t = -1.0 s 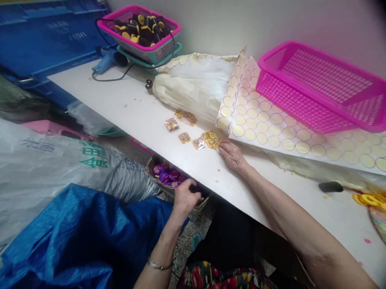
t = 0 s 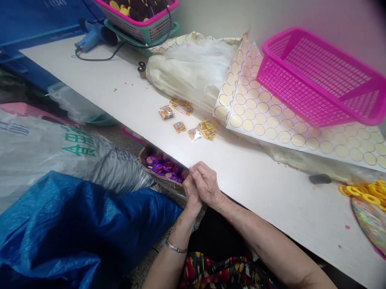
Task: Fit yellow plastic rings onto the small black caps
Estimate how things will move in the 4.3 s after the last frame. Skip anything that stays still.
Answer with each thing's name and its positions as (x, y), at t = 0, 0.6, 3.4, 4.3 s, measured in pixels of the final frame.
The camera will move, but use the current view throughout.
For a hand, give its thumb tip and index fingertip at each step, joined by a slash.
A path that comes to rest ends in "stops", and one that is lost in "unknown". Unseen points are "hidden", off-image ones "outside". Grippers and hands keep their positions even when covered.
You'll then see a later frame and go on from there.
small black cap: (198, 179) (196, 180) (163, 162) (178, 172)
right hand: (193, 170)/(193, 181) (240, 145)/(238, 141) (231, 141)/(228, 137) (221, 135)/(218, 131)

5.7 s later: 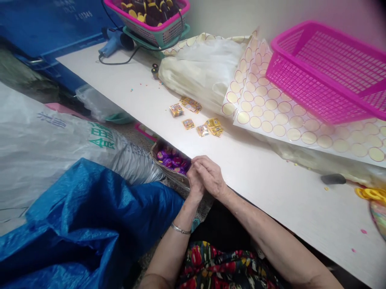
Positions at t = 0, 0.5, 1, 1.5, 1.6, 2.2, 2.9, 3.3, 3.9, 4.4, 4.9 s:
small black cap: hidden (201, 180) (268, 180) (332, 223) (330, 221) (330, 221) (328, 221) (328, 221) (325, 220) (332, 220) (331, 221)
right hand: (198, 165)/(192, 167) (268, 171)/(261, 174) (346, 217)/(336, 215) (374, 228)/(361, 227) (372, 227)/(359, 226) (374, 232)/(363, 227) (370, 230)/(356, 225) (344, 227)/(329, 223) (343, 227)/(328, 224) outside outside/(380, 194)

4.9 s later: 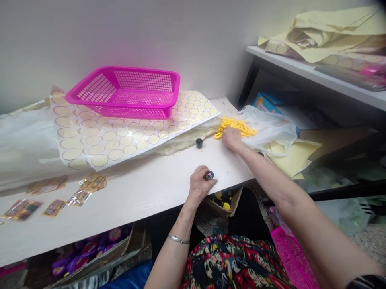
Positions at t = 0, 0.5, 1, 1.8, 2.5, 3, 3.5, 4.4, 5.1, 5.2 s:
small black cap: (209, 176) (209, 176) (209, 178) (210, 180) (208, 178) (210, 181) (210, 182) (209, 184) (205, 181) (205, 181)
yellow plastic ring: hidden (222, 140) (210, 174) (210, 176) (208, 175) (209, 178) (210, 178) (209, 178) (205, 176) (205, 177)
left hand: (215, 180)/(212, 176) (215, 181)/(212, 172) (199, 177)/(198, 171) (209, 170)/(208, 177) (208, 169)/(205, 176) (209, 170)/(207, 178) (209, 169)/(207, 179) (214, 188)/(213, 179) (203, 172)/(205, 176) (204, 170)/(205, 177)
right hand: (225, 135)/(224, 135) (219, 146)/(221, 142) (209, 180)/(211, 174) (210, 167)/(208, 174) (208, 168)/(208, 173) (210, 168)/(209, 175) (209, 169)/(210, 175) (211, 179)/(212, 178) (206, 175)/(203, 175) (206, 172)/(203, 175)

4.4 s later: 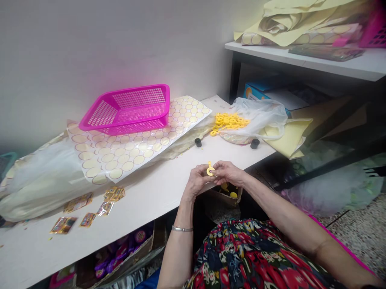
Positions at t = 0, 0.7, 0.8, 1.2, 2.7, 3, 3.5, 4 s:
small black cap: (210, 176) (207, 174) (207, 175) (207, 174) (231, 199) (231, 200) (226, 195) (229, 196)
yellow plastic ring: (210, 171) (206, 170) (207, 171) (207, 171) (236, 198) (235, 198) (230, 194) (233, 194)
left hand: (216, 178)/(214, 171) (204, 167)/(207, 170) (204, 165)/(207, 171) (205, 165)/(207, 173) (243, 209)/(243, 195) (242, 206)/(243, 198) (238, 208)/(236, 194) (237, 209)/(234, 189)
right hand: (211, 171)/(213, 171) (206, 169)/(205, 170) (206, 166)/(205, 170) (205, 165)/(207, 170) (240, 204)/(229, 189) (236, 205)/(229, 189) (233, 205)/(225, 188) (232, 201)/(223, 191)

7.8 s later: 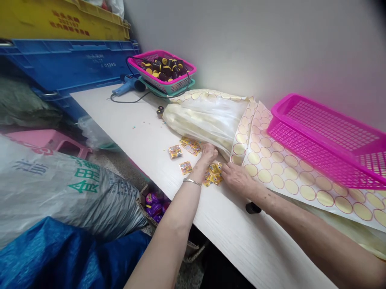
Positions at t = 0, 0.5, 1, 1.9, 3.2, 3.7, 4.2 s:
small black cap: (253, 208) (253, 208) (253, 208) (253, 208) (253, 208) (253, 208) (248, 216)
right hand: (226, 174)/(225, 176) (234, 180)/(222, 167) (236, 180)/(224, 169) (243, 183)/(234, 169) unknown

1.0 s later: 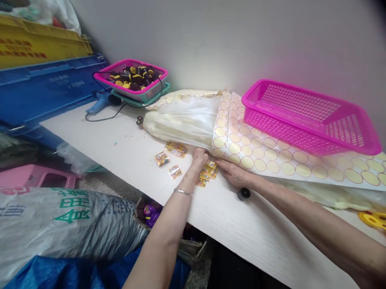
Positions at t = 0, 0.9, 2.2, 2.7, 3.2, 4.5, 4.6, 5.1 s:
small black cap: (244, 193) (244, 193) (244, 193) (244, 193) (240, 204) (200, 226) (199, 226) (200, 229)
right hand: (225, 173)/(212, 165) (231, 175)/(221, 163) unknown

